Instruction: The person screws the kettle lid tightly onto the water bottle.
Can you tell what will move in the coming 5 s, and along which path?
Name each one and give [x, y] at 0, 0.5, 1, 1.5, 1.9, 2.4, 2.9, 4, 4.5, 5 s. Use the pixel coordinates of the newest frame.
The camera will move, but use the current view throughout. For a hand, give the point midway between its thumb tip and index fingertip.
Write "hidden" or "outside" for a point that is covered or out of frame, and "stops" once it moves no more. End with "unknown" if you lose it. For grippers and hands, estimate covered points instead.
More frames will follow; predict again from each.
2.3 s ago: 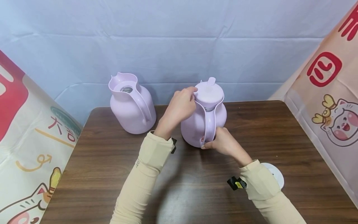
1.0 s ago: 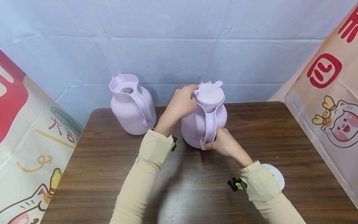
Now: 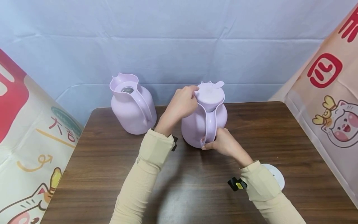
left hand: [200, 92] [200, 90] [200, 89] [199, 90] [199, 92] [199, 90] [199, 88] [194, 97] stops

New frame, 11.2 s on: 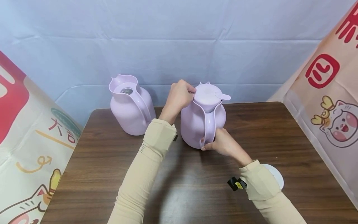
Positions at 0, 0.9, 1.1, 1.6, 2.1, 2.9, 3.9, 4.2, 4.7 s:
lilac thermos jug with handle: [203, 123] [203, 123] [203, 123] [203, 123] [203, 123] [203, 123] [206, 122] [208, 120] [213, 117]
lilac jug lid with lever: [208, 95] [206, 96] [206, 96] [206, 96] [206, 96] [207, 95] [211, 94] [214, 93] [219, 90]
left hand: [199, 92] [189, 101] [186, 108] [185, 123] [189, 133] [189, 133] [194, 135] [196, 133] [192, 142]
right hand: [207, 145] [208, 145] [208, 146] [208, 145] [209, 145] [209, 145] [212, 144] [215, 143] [221, 140]

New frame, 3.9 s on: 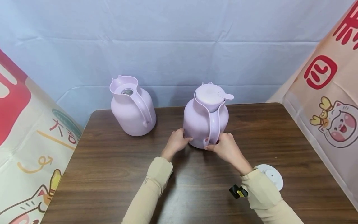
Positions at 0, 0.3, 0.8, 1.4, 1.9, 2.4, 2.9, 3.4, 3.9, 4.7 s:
lilac thermos jug with handle: [206, 122] [208, 121] [213, 118] [219, 115] [227, 112] [234, 108] [239, 106] stops
lilac jug lid with lever: [210, 95] [213, 93] [219, 91] [228, 87] [238, 83] [248, 79] [254, 77] stops
left hand: [194, 135] [196, 134] [192, 142] [187, 158] [187, 159] [186, 159] [187, 159] [187, 159] [187, 159] [174, 157]
right hand: [212, 144] [215, 144] [221, 140] [229, 136] [237, 132] [246, 126] [252, 123] stops

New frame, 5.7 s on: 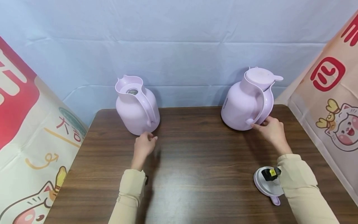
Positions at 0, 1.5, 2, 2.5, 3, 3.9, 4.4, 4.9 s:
lilac thermos jug with handle: [138, 110] [138, 110] [138, 109] [138, 109] [137, 109] [141, 109] [145, 111] [150, 112]
left hand: [159, 137] [156, 123] [157, 122] [156, 123] [155, 123] [152, 128] [155, 131] [158, 134]
right hand: [259, 123] [232, 160] [229, 166] stops

